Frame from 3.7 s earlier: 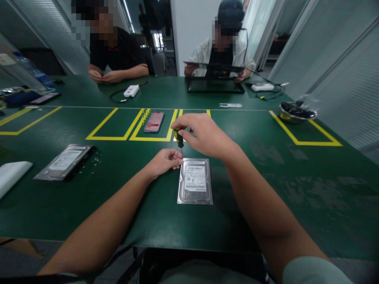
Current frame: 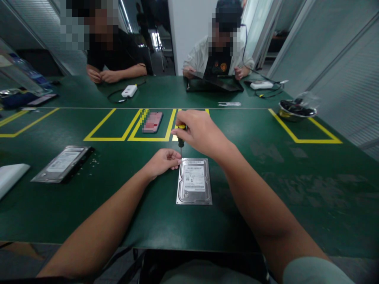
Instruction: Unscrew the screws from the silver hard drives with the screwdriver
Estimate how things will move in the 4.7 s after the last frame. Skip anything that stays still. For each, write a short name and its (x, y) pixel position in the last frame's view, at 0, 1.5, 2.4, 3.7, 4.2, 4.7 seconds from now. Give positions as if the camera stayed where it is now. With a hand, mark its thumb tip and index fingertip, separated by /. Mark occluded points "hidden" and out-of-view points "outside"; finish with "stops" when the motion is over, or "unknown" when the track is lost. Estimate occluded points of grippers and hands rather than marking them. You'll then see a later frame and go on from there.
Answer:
black and yellow screwdriver: (181, 140) (179, 143) (209, 131) (219, 162) (219, 161) (225, 164)
left hand: (184, 162)/(180, 160) (184, 162)/(180, 159) (186, 165)/(181, 154) (188, 169)/(185, 156) stops
right hand: (175, 130)/(178, 128) (178, 137)/(171, 133) (208, 132)/(209, 126) (218, 170)/(221, 162) (223, 168)/(220, 162) (205, 194)/(203, 179)

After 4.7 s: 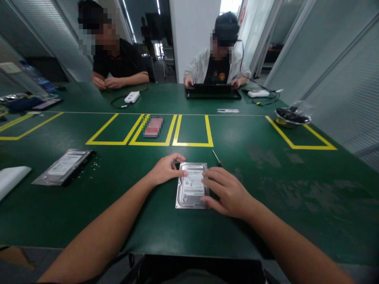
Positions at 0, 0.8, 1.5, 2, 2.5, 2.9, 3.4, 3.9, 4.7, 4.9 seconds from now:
left hand: (188, 174)/(184, 161) (186, 173)/(183, 162) (128, 178)/(114, 166) (112, 174)/(100, 164) (105, 181)/(87, 179) (108, 173)/(84, 169) (109, 176)/(86, 172) (111, 180)/(95, 178) (100, 176)/(97, 175) (96, 176)/(97, 174)
right hand: (204, 197)/(202, 183) (199, 213)/(193, 190) stops

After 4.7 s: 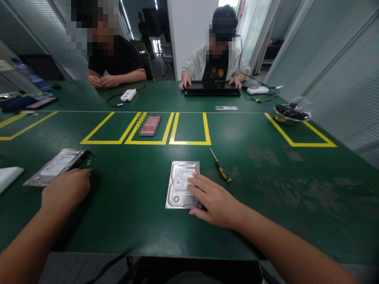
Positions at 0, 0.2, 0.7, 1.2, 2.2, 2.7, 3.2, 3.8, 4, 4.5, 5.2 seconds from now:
left hand: (93, 176)/(91, 175) (90, 176)/(91, 174) (91, 178)/(89, 183) (98, 173)/(89, 180) (174, 159)/(177, 161) (187, 161)/(190, 161) (190, 165)/(195, 164) (196, 163)/(197, 164) stops

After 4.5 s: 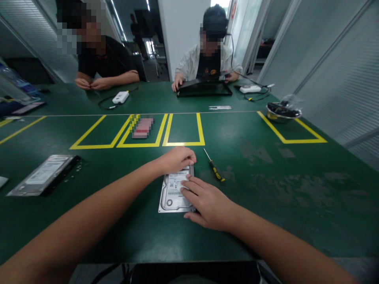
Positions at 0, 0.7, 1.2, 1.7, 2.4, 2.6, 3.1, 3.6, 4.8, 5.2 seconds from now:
black and yellow screwdriver: (214, 168) (214, 168) (214, 168) (214, 168) (212, 166) (213, 166) (228, 146) (205, 136) (195, 143) (194, 143)
left hand: (192, 161)/(193, 164) (190, 163)/(193, 164) (191, 164)/(191, 164) (184, 166)/(186, 165) (181, 171)/(177, 158) (181, 171)/(174, 158) stops
right hand: (186, 218)/(180, 193) (186, 218)/(180, 192) (186, 218)/(180, 192) (185, 219)/(180, 192) (216, 173)/(218, 169) (219, 171)/(218, 168) (232, 145)/(235, 133) (207, 125)/(209, 120) (194, 136)/(197, 133) (194, 137)/(196, 133)

